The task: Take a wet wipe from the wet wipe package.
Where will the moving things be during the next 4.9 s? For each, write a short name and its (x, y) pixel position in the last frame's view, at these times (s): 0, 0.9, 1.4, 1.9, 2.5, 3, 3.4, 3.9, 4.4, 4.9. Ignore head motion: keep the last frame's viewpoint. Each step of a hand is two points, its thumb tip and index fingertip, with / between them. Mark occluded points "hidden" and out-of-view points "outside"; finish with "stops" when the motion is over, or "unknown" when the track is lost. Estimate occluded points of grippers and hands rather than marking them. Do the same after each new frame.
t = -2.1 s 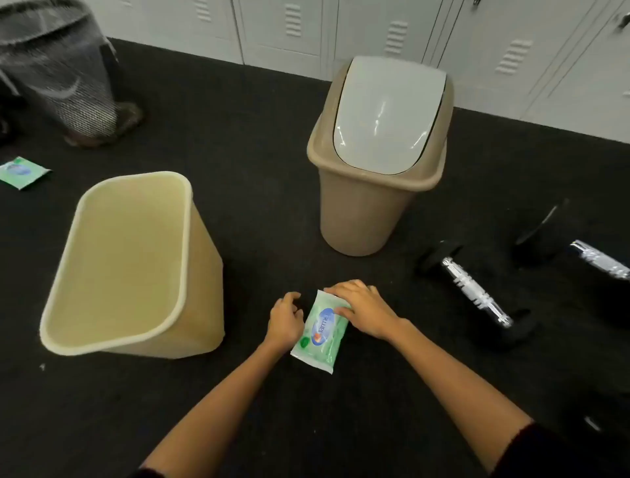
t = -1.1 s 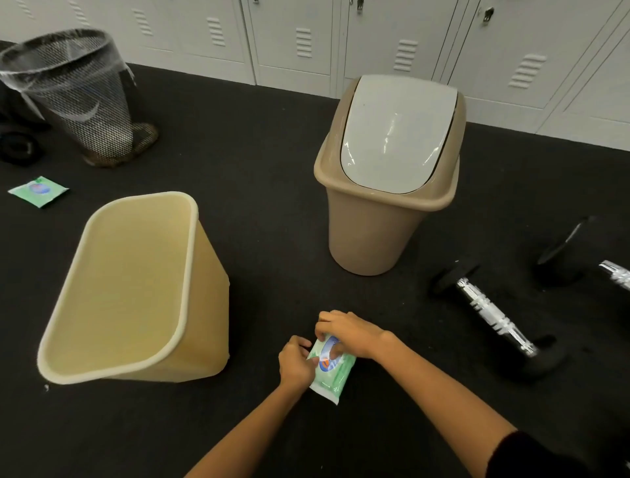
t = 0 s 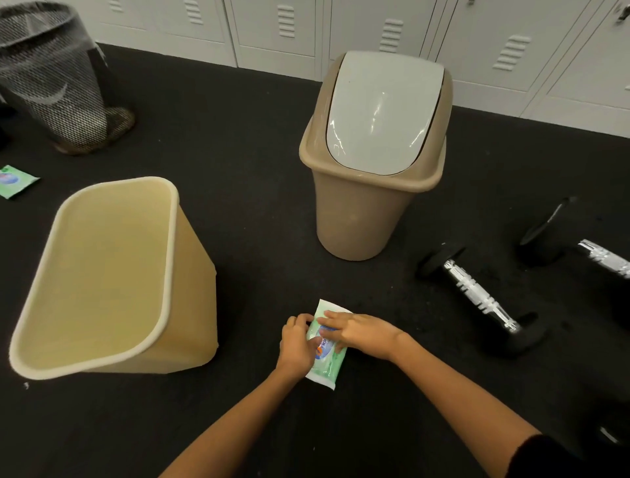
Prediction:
white wet wipe: hidden hidden hidden hidden hidden hidden (334, 334) (343, 333) (372, 333) (468, 301)
left hand: (319, 334)/(313, 318) (311, 329)/(311, 336) (304, 324)/(304, 331) (309, 324)/(310, 329) (326, 346)/(318, 314) (327, 347)/(317, 309) (329, 348)/(317, 309) (329, 348)/(317, 307) (330, 349)/(320, 306) (467, 315)/(465, 298)
right hand: (344, 340)/(318, 326) (335, 356)/(330, 350) (321, 326)/(320, 318) (332, 340)/(320, 320) (330, 338)/(321, 325) (336, 327)/(332, 324) (338, 331)/(333, 323) (350, 314)/(348, 318) (391, 289)/(387, 297) (478, 253)/(474, 260)

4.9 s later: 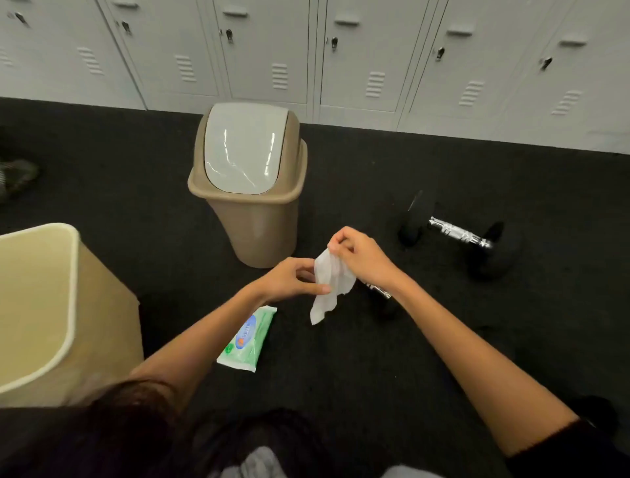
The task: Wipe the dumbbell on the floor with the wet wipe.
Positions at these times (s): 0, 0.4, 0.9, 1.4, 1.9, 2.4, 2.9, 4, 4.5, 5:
white wet wipe: (331, 281) (352, 260) (372, 239) (372, 235) (369, 268) (364, 268) (375, 262) (350, 257) (349, 263) (348, 264)
left hand: (330, 292)/(333, 280) (351, 244)/(358, 243) (350, 227)/(359, 223) (358, 217)/(367, 214) (363, 250)/(359, 217) (356, 241)/(359, 243) (378, 240)/(379, 218) (337, 274)/(359, 239) (335, 275)/(358, 234) (331, 274)/(355, 234)
right hand: (330, 244)/(329, 250) (361, 255)/(354, 260) (397, 237)/(392, 235) (396, 223)/(390, 224) (370, 251)/(364, 252) (375, 256)/(371, 258) (368, 257)/(377, 231) (345, 268)/(355, 248) (357, 280)/(349, 252) (350, 258)/(352, 258)

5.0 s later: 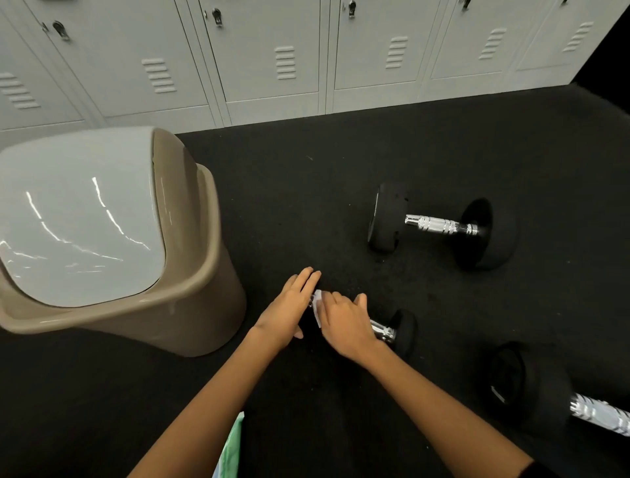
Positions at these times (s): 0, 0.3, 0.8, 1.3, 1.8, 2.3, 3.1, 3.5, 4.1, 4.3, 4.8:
right hand: (319, 301)/(321, 296) (340, 340)/(316, 305) (325, 304)/(319, 299) (322, 325)/(315, 285) (320, 312)/(313, 300) (317, 310)/(313, 295) (325, 295)/(321, 312) (320, 316)/(320, 293) (315, 300)/(328, 315) (327, 290)/(334, 301) (328, 294)/(330, 311)

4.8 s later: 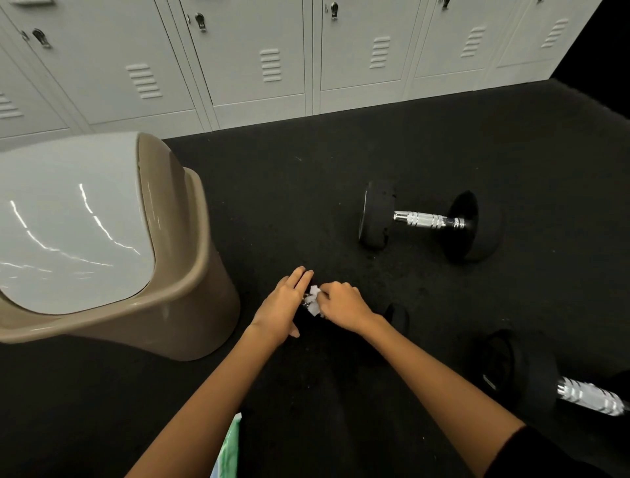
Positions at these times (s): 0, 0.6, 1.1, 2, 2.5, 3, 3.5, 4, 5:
white wet wipe: (313, 302) (324, 310) (317, 314) (332, 311) (328, 307) (339, 323) (343, 318) (377, 330) (379, 326)
left hand: (295, 329)/(309, 264) (295, 329)/(309, 264) (295, 327)/(310, 265) (295, 328)/(310, 263) (295, 329)/(308, 265) (320, 318)/(343, 284) (332, 314)/(345, 286) (378, 315)/(381, 301) (367, 335)/(385, 306)
right hand: (321, 292)/(323, 308) (340, 328)/(330, 285) (335, 331)/(313, 298) (342, 327)/(336, 287) (318, 301)/(335, 314) (335, 334)/(342, 309) (393, 300)/(398, 280) (396, 299)/(395, 282) (396, 299)/(391, 284)

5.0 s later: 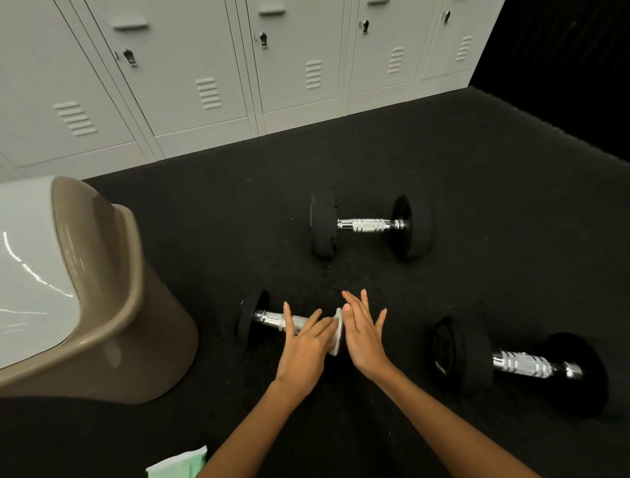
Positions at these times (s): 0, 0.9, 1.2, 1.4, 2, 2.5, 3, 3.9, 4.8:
white wet wipe: (335, 332) (325, 328) (334, 328) (334, 332) (335, 337) (324, 328) (324, 321) (332, 334) (335, 335)
left hand: (324, 342)/(338, 311) (310, 335)/(323, 302) (328, 329)/(338, 308) (320, 344)/(339, 310) (319, 372)/(333, 329) (307, 348)/(324, 317) (324, 319)/(319, 322) (327, 338)/(340, 316) (329, 334)/(330, 325)
right hand: (346, 304)/(343, 290) (347, 304)/(342, 290) (347, 303)/(341, 289) (347, 302)/(341, 288) (347, 302)/(341, 288) (347, 303)/(340, 290) (347, 312)/(341, 306) (341, 313)/(342, 297) (344, 312)/(342, 295)

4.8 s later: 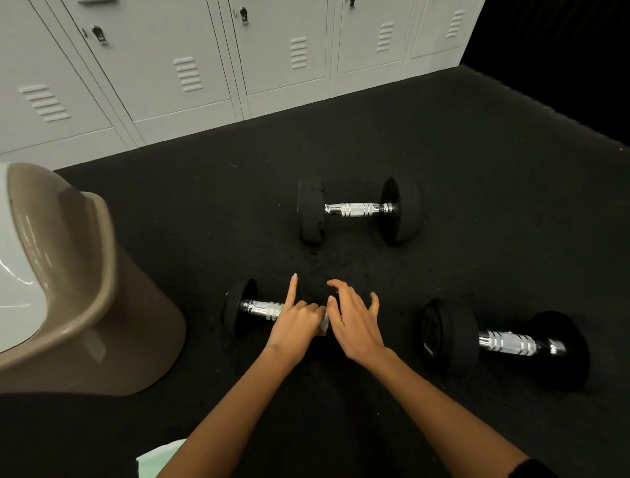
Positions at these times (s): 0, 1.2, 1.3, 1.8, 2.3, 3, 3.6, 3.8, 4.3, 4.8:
white wet wipe: (324, 320) (321, 316) (319, 316) (295, 312) (322, 317) (294, 305) (277, 297) (297, 305) (283, 309) (291, 311)
left hand: (318, 320)/(319, 311) (295, 371)/(321, 303) (295, 364)/(319, 314) (276, 361)/(294, 322) (323, 323)/(333, 304) (269, 351)/(289, 315) (269, 307)/(276, 292) (289, 314)/(301, 300) (259, 336)/(281, 311) (275, 319)/(293, 287)

